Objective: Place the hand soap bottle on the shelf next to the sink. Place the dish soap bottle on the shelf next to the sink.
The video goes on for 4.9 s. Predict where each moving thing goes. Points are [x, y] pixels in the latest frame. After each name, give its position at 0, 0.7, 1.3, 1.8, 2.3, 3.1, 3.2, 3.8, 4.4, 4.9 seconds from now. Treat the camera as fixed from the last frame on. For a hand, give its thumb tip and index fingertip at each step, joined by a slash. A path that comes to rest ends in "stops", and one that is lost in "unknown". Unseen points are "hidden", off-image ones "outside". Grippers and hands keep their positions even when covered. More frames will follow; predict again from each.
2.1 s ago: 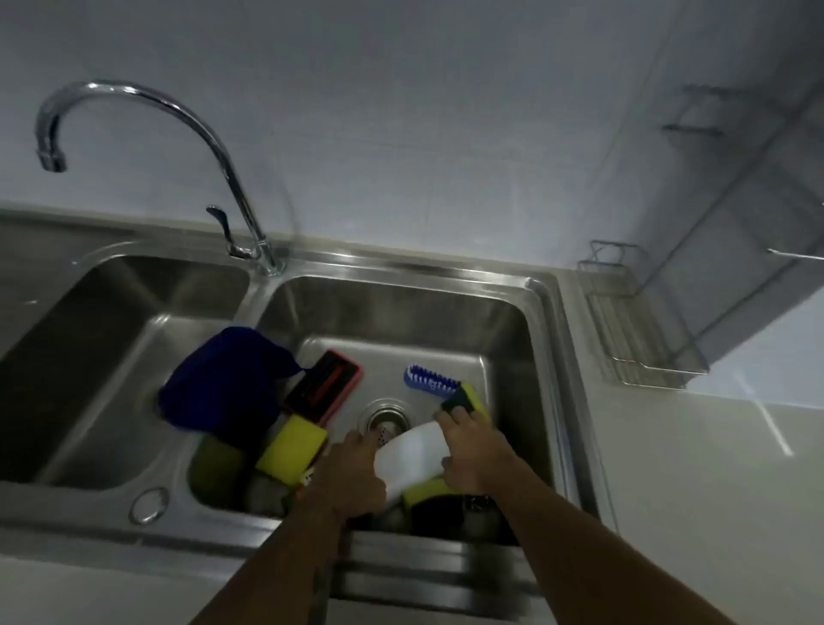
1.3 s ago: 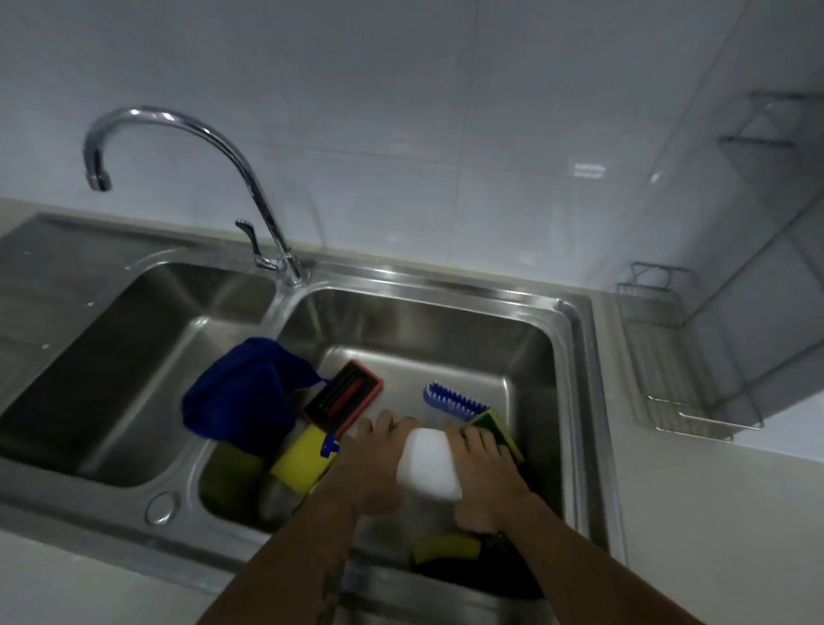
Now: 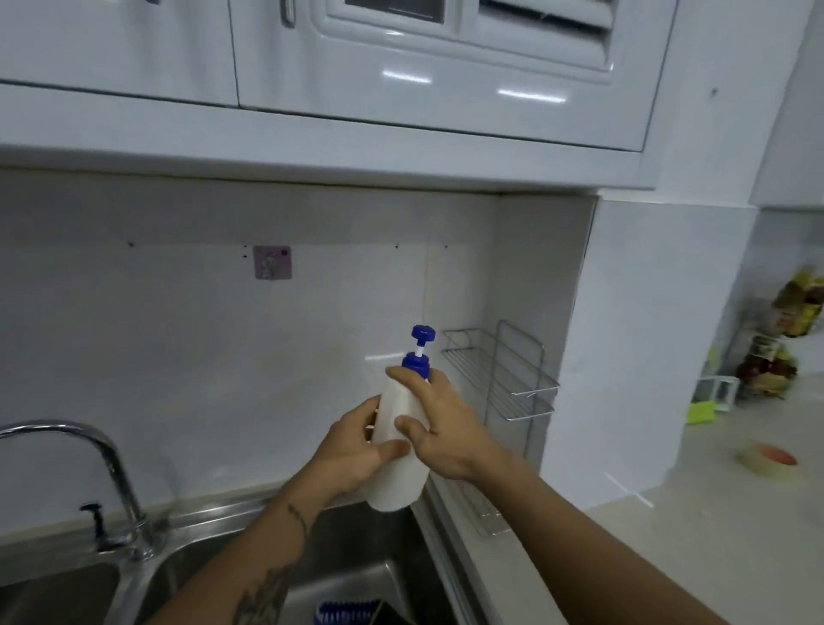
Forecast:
white pump soap bottle: [400, 441] [492, 318] [478, 332] [458, 317] [469, 318] stops
yellow dish soap bottle with green cap: hidden hidden hidden hidden hidden outside outside outside outside [357, 589]
left hand: [416, 437]/[400, 400] [495, 331]/[496, 306] [477, 361]/[469, 335] [442, 365]/[444, 361] [421, 414]/[425, 407] outside outside outside outside [348, 562]/[352, 540]
right hand: [395, 417]/[391, 367] [508, 315]/[503, 271] [484, 341]/[486, 277] [466, 327]/[466, 270] [448, 362]/[446, 320] outside outside outside outside [351, 620]/[354, 583]

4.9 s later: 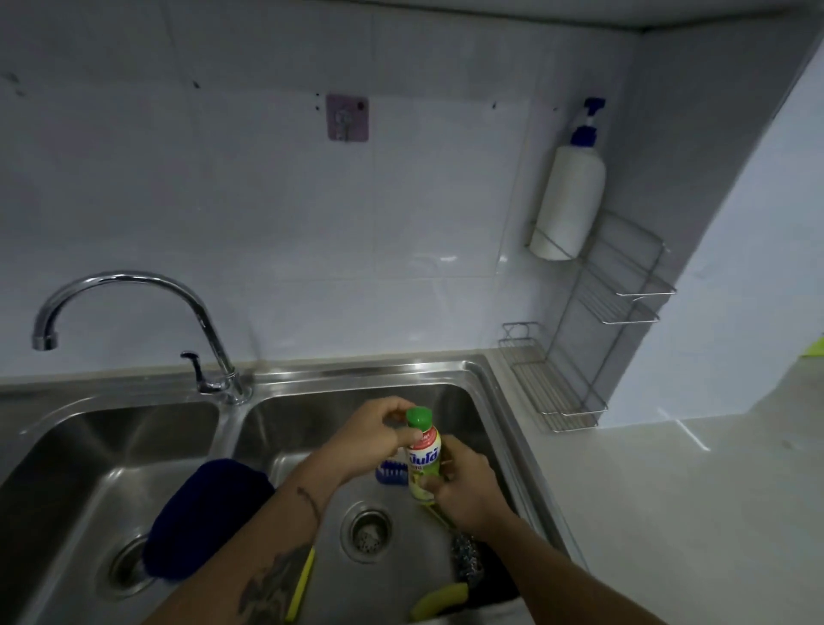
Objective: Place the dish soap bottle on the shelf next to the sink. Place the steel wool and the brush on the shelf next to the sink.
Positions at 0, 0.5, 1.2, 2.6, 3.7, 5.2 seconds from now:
yellow dish soap bottle with green cap: [424, 457] [508, 366] [604, 231] [572, 226] stops
steel wool ball: [467, 557] [467, 557] [467, 557] [467, 557] hidden [418, 547]
left hand: [421, 435]/[424, 416] [503, 333]/[512, 320] [621, 202]/[623, 189] [433, 354]/[445, 345] [377, 586]/[384, 551] [411, 565]/[407, 513]
right hand: [420, 481]/[423, 453] [494, 385]/[502, 353] [606, 251]/[606, 222] [462, 372]/[457, 331] [470, 571]/[457, 534] [401, 477]/[408, 454]

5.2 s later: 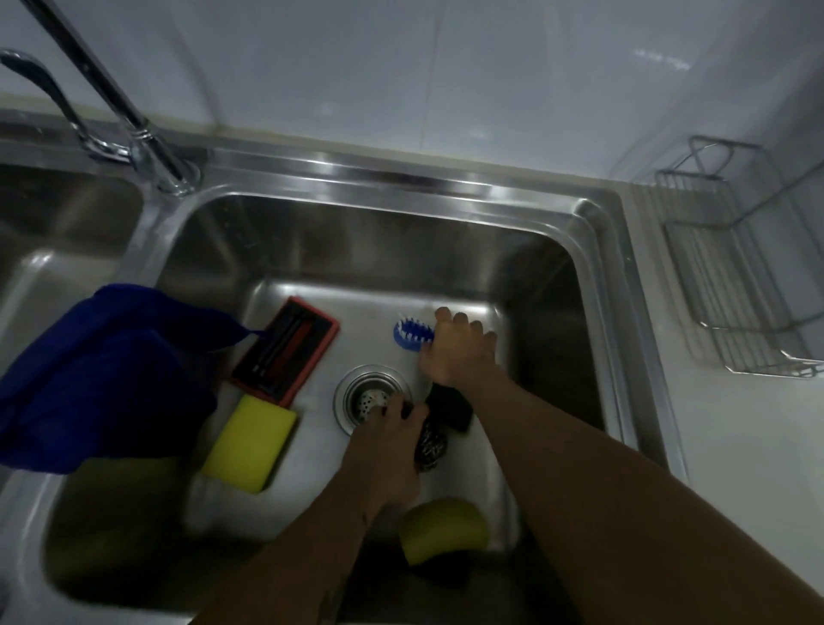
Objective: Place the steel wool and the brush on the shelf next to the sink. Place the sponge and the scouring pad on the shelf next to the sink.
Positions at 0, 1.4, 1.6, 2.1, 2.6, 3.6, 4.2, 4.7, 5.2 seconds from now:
steel wool ball: [430, 445] [677, 284] outside hidden outside outside outside outside outside
blue scrub brush with white bristles: [420, 335] outside hidden hidden outside outside stops
left hand: [416, 469]/[425, 401] [641, 338]/[799, 217] unknown
right hand: [425, 352]/[441, 322] outside unknown

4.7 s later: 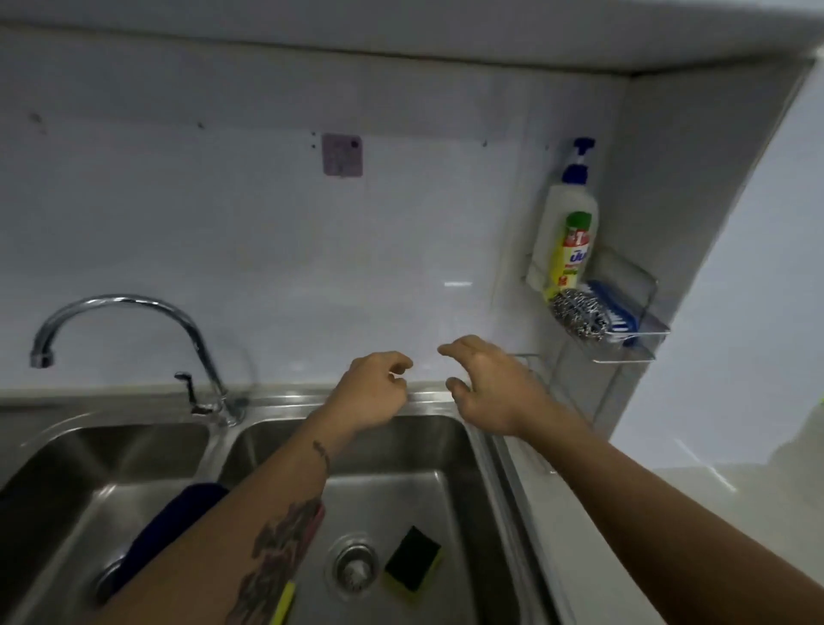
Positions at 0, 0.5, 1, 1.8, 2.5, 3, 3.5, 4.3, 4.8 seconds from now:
flat yellow sponge: [282, 603] [282, 603] [262, 580] [403, 519] [413, 525] [390, 521] [390, 521] [394, 531] [392, 531]
yellow sponge with green scrub side: [413, 561] [413, 561] [416, 559] [440, 531] [433, 495] [410, 522] [412, 523] [401, 520] [396, 519]
curved yellow sponge: hidden outside outside outside outside outside [415, 621] [412, 506] [407, 502]
left hand: [396, 383]/[413, 360] [280, 589]/[296, 557] outside/[295, 593] [395, 560]/[412, 499] [395, 553]/[400, 496] [395, 592]/[390, 563] outside [389, 518]/[394, 498] [386, 512]/[397, 491]
right hand: [447, 379]/[441, 341] [368, 557]/[373, 512] [398, 601]/[384, 552] [430, 542]/[440, 505] [426, 511]/[442, 491] [420, 563]/[431, 531] outside/[427, 596] [411, 540]/[424, 519] [406, 542]/[422, 504]

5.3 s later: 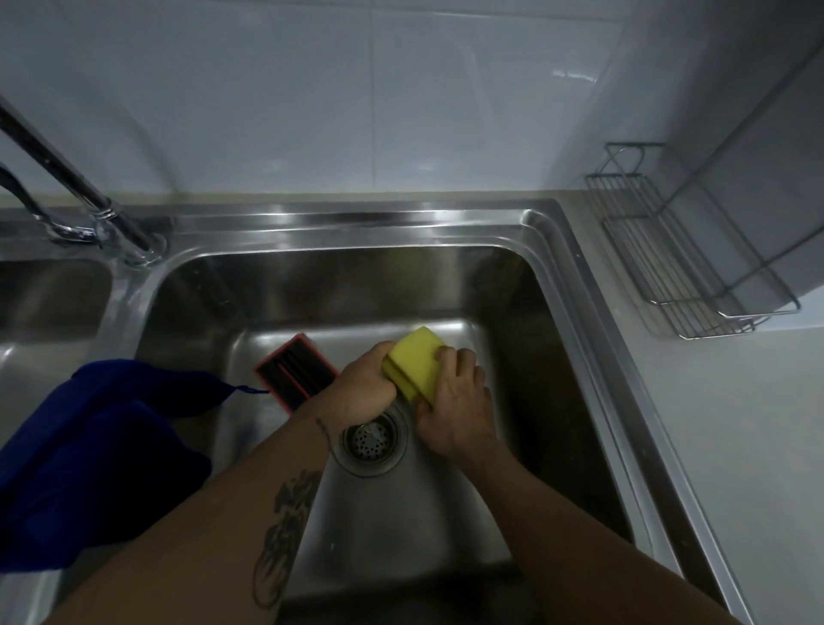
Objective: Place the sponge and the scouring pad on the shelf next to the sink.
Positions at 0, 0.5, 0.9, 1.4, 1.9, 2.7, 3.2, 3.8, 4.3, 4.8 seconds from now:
flat yellow sponge: [399, 383] [415, 387] [411, 379] [428, 388] [446, 385] [649, 220] [626, 194] [621, 201] [631, 199] [631, 199]
yellow sponge with green scrub side: [407, 374] [423, 377] [421, 368] [438, 377] [461, 375] [682, 200] [646, 181] [642, 184] [650, 179] [650, 179]
curved yellow sponge: [420, 357] [435, 358] [433, 350] [454, 361] [479, 356] [734, 168] [679, 168] [668, 162] [677, 154] [677, 154]
red and black scouring pad: [297, 374] [297, 374] [306, 377] [301, 376] [317, 379] [577, 198] [616, 188] [610, 215] [733, 247] [713, 276]
left hand: [388, 387]/[407, 348] [394, 387]/[414, 344] [355, 432]/[342, 367] [322, 405]/[309, 377] [347, 387]/[343, 370] [618, 229]/[608, 175] [698, 173]/[655, 151] [625, 193]/[660, 166] [801, 205]/outside [794, 253]/[819, 220]
right hand: [418, 399]/[437, 356] [415, 415]/[433, 354] [427, 411]/[429, 357] [445, 419]/[453, 364] [470, 424]/[482, 358] [726, 255]/[782, 158] [703, 206]/[710, 169] [704, 231]/[706, 157] outside [802, 309]/outside

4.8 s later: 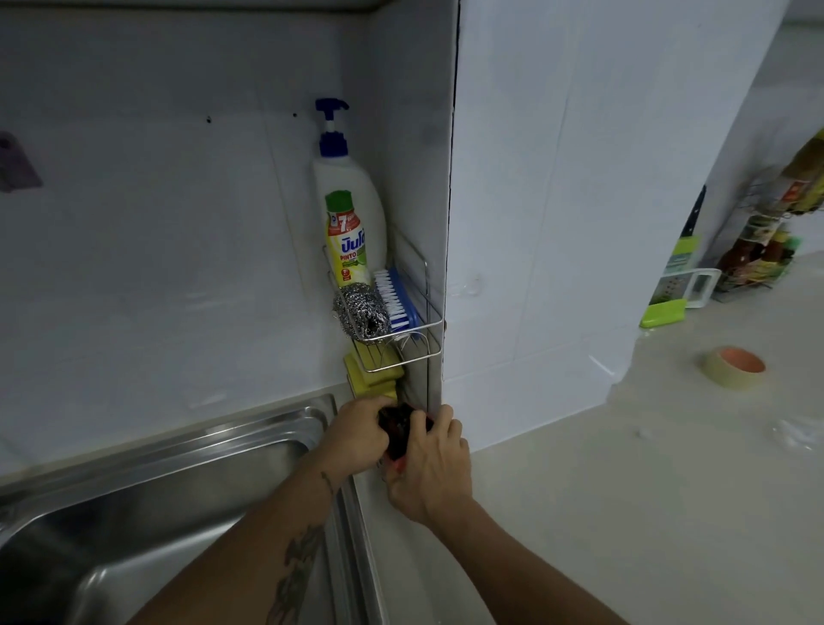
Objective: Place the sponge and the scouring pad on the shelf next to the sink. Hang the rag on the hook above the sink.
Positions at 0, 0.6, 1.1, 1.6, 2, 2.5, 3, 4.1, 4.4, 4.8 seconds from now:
left hand: [378, 428]/[399, 402] [352, 451]/[373, 427] [239, 500]/[268, 494] outside/[6, 599] outside outside outside outside outside outside
right hand: [385, 461]/[414, 430] [404, 471]/[416, 448] [316, 475]/[327, 428] [51, 610]/[70, 542] outside outside/[11, 605] [7, 618]/[24, 588] [100, 462]/[86, 445] [65, 429]/[73, 398] [24, 414]/outside

